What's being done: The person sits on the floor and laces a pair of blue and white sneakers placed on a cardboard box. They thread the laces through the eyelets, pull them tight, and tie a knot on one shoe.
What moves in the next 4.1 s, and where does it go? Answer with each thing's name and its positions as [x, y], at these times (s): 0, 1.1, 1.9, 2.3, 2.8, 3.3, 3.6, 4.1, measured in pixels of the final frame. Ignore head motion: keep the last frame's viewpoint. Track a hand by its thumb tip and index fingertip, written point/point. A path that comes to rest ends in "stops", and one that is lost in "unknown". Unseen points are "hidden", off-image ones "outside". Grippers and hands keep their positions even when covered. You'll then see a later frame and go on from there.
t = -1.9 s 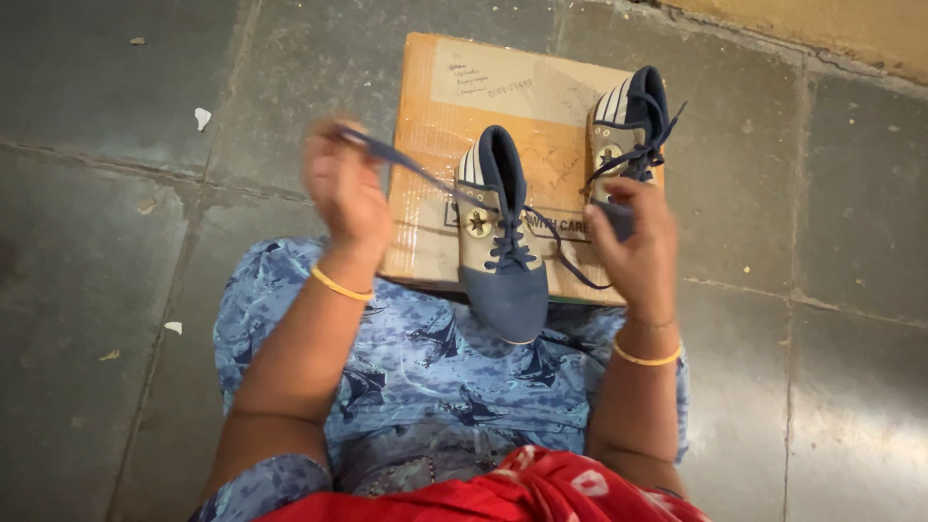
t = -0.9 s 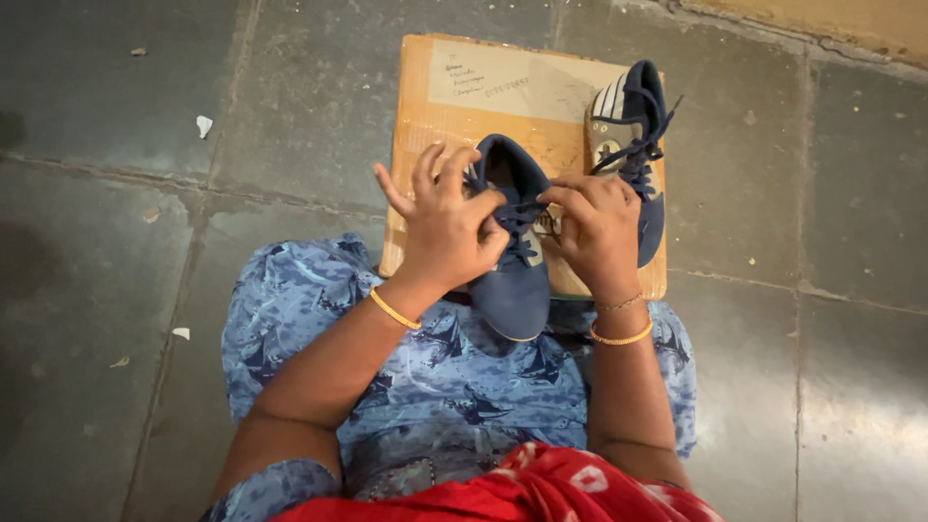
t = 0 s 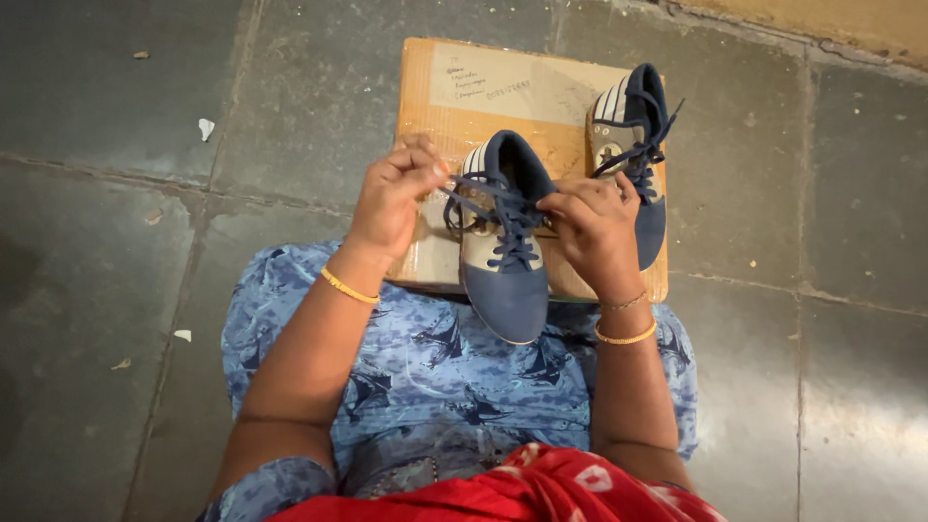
navy shoelace: [496, 216] [485, 212] [513, 229] [530, 226] [513, 227] [526, 220] [542, 219] [514, 218]
left hand: [439, 173]/[438, 176] [384, 147]/[342, 127] [480, 210]/[468, 203] [479, 210]/[465, 207] [485, 210]/[470, 205] [479, 209]/[463, 205] [476, 202]/[460, 198] [481, 209]/[465, 207]
right hand: [555, 217]/[547, 205] [541, 223]/[532, 207] [591, 197]/[570, 208] [673, 197]/[647, 215] [542, 218]/[544, 200] [657, 190]/[657, 188] [693, 195]/[699, 190] [511, 223]/[506, 213]

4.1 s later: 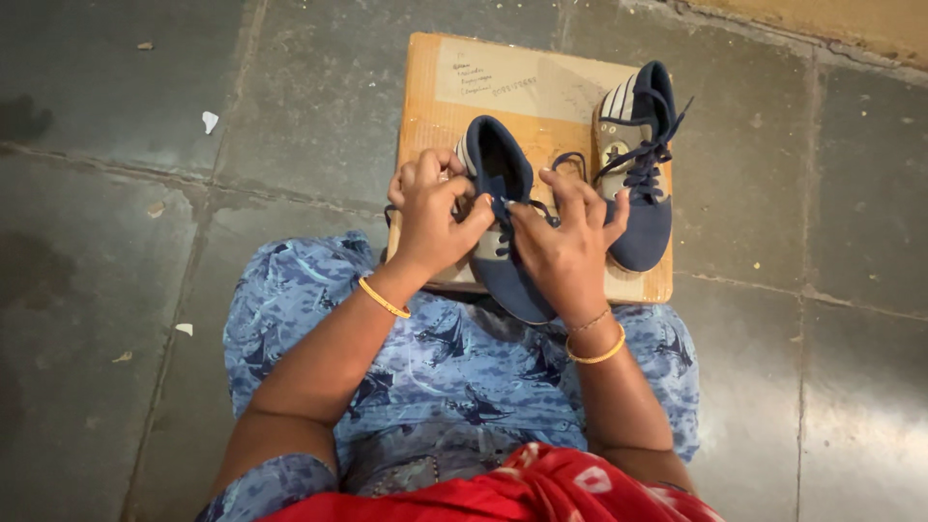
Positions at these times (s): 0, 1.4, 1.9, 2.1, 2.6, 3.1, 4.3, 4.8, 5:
navy shoelace: [522, 216] [516, 217] [520, 214] [510, 218] [505, 219] [535, 216] [541, 202] [567, 208] [571, 209]
left hand: [489, 206]/[473, 204] [483, 207]/[470, 198] [481, 205]/[465, 200] [481, 205]/[468, 197] [481, 206]/[468, 196] [469, 206]/[452, 168] [497, 209]/[490, 184] [503, 216]/[511, 201] [503, 214]/[511, 206]
right hand: [519, 220]/[514, 211] [535, 216]/[534, 202] [546, 216]/[554, 195] [529, 209]/[535, 203] [518, 220]/[528, 210] [629, 199]/[630, 197] [532, 270]/[542, 231] outside outside

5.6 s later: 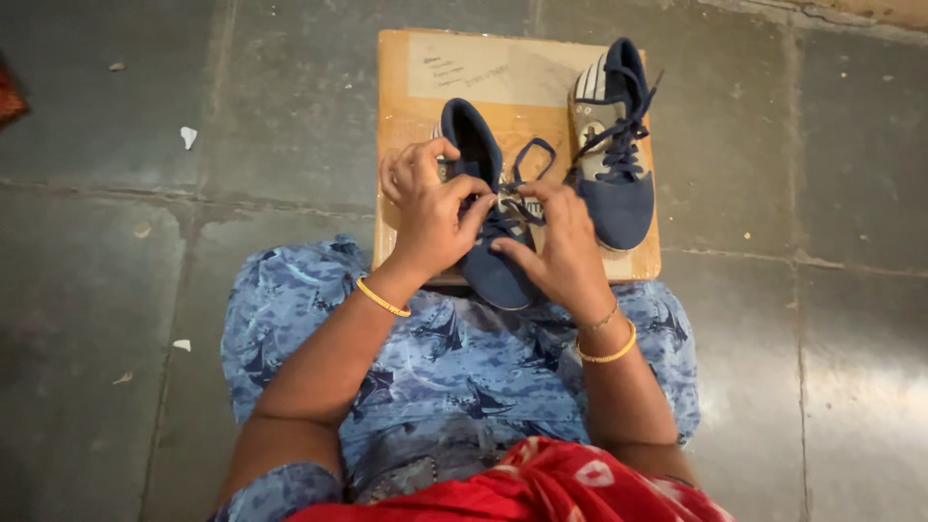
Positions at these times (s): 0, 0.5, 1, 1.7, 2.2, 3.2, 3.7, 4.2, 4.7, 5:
navy shoelace: [510, 204] [488, 215] [496, 205] [522, 209] [514, 208] [504, 213] [484, 212] [483, 211] [501, 211] [491, 210]
left hand: [496, 200]/[485, 195] [444, 182]/[450, 174] [475, 194]/[472, 175] [489, 199]/[482, 190] [474, 185]/[474, 178] [474, 187]/[467, 181] [393, 141]/[402, 140] [449, 181]/[444, 173] [482, 215]/[476, 180] [478, 212]/[477, 196]
right hand: [497, 241]/[524, 185] [489, 249]/[513, 168] [503, 251]/[505, 205] [545, 468]/[505, 449] [481, 315]/[471, 255] [487, 298]/[466, 259] [486, 300]/[467, 258] [486, 297]/[466, 252] [479, 282]/[481, 249] [516, 183]/[490, 164]

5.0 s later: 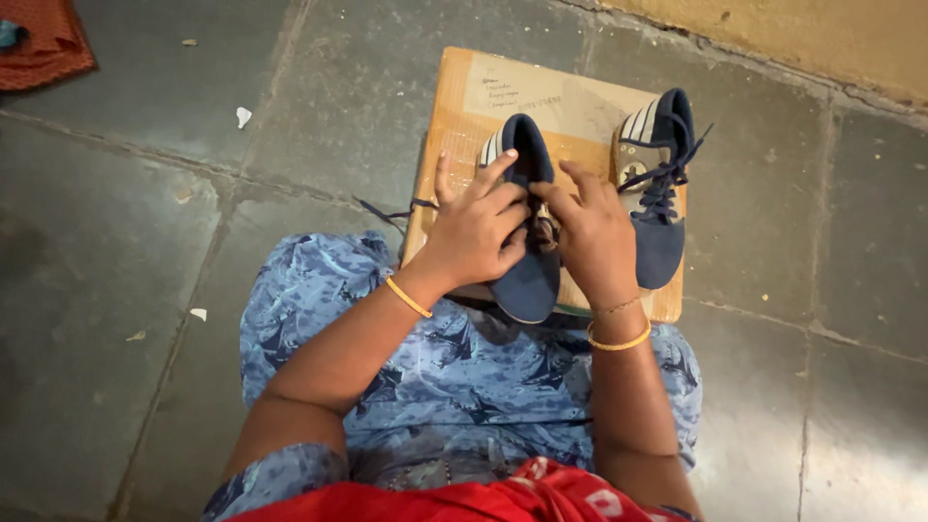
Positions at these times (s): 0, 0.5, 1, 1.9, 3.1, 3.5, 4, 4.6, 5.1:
navy shoelace: [536, 231] [543, 230] [527, 230] [536, 235] [502, 221] [488, 224] [543, 236] [522, 233] [534, 233]
left hand: [522, 231]/[523, 215] [547, 234]/[533, 226] [510, 212]/[508, 207] [528, 222]/[530, 218] [452, 175]/[445, 166] [386, 168]/[383, 167] [546, 208]/[510, 209] [504, 203]/[507, 207] [505, 203]/[507, 206]
right hand: [565, 210]/[544, 188] [562, 214]/[559, 202] [570, 215]/[563, 207] [571, 228]/[564, 209] [582, 223]/[568, 210] [579, 218]/[571, 207] [573, 222]/[564, 206] [518, 237]/[530, 223] [581, 225]/[594, 224]

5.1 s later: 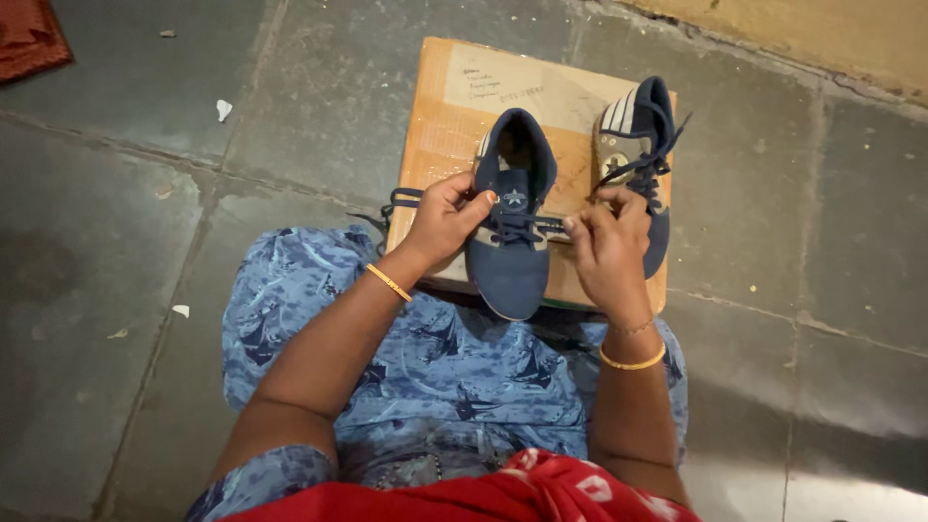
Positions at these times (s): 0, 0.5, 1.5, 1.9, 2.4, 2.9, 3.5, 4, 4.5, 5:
navy shoelace: [519, 228] [520, 227] [516, 225] [520, 224] [557, 220] [504, 230] [542, 237] [508, 232] [522, 227] [543, 224]
right hand: [565, 220]/[579, 218] [574, 207]/[576, 199] [545, 221]/[560, 214] [563, 214]/[566, 209] [724, 205]/[732, 206] [513, 224]/[516, 218] [603, 214]/[616, 199] [523, 238]/[526, 232] [543, 230]/[549, 213] [593, 212]/[592, 208]

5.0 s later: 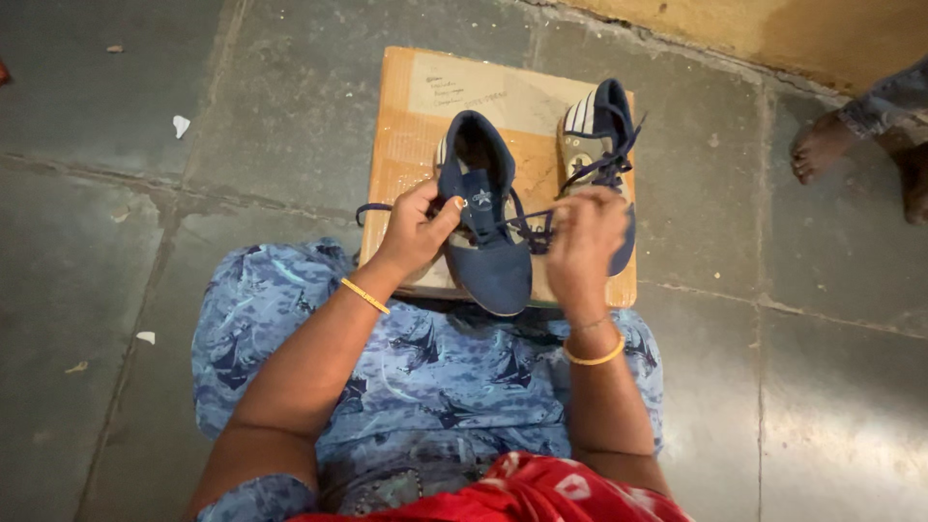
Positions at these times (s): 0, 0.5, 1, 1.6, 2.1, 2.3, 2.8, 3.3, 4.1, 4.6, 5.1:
navy shoelace: [515, 226] [485, 232] [533, 225] [491, 233] [531, 228] [515, 218] [516, 225] [474, 215] [447, 203] [496, 224] [442, 214]
left hand: [461, 204]/[466, 200] [461, 205]/[463, 205] [459, 201]/[464, 196] [461, 203]/[467, 196] [457, 199]/[462, 198] [448, 201]/[426, 171] [506, 237]/[498, 223] [428, 209]/[418, 203] [378, 168]/[368, 158] [497, 230]/[496, 215] [385, 176]/[384, 176]
right hand: [563, 212]/[562, 208] [497, 233]/[493, 222] [669, 209]/[665, 200] [516, 231]/[508, 221] [607, 205]/[608, 189] [521, 220]/[528, 193] [525, 203]/[524, 203] [524, 207]/[528, 208] [522, 210]/[526, 210] [517, 213]/[522, 207] [517, 213]/[519, 215]

